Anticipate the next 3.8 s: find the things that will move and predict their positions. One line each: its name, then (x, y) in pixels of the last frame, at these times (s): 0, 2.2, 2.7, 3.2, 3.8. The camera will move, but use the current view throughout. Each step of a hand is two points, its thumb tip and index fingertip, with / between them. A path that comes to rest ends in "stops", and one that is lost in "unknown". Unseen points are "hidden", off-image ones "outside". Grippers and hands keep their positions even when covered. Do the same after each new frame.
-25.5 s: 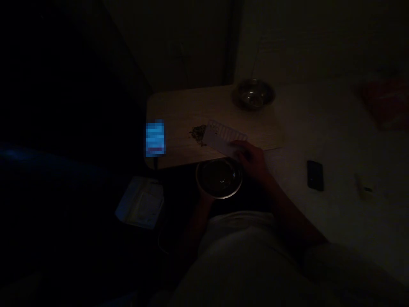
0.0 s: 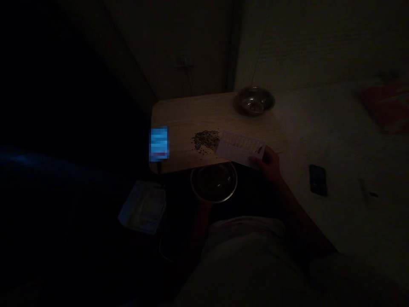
white slotted plastic scraper: (240, 149) (236, 142) (232, 143) (229, 146) (232, 148)
right hand: (251, 158)/(253, 150) (245, 152)/(247, 149) (243, 153)/(244, 149) stops

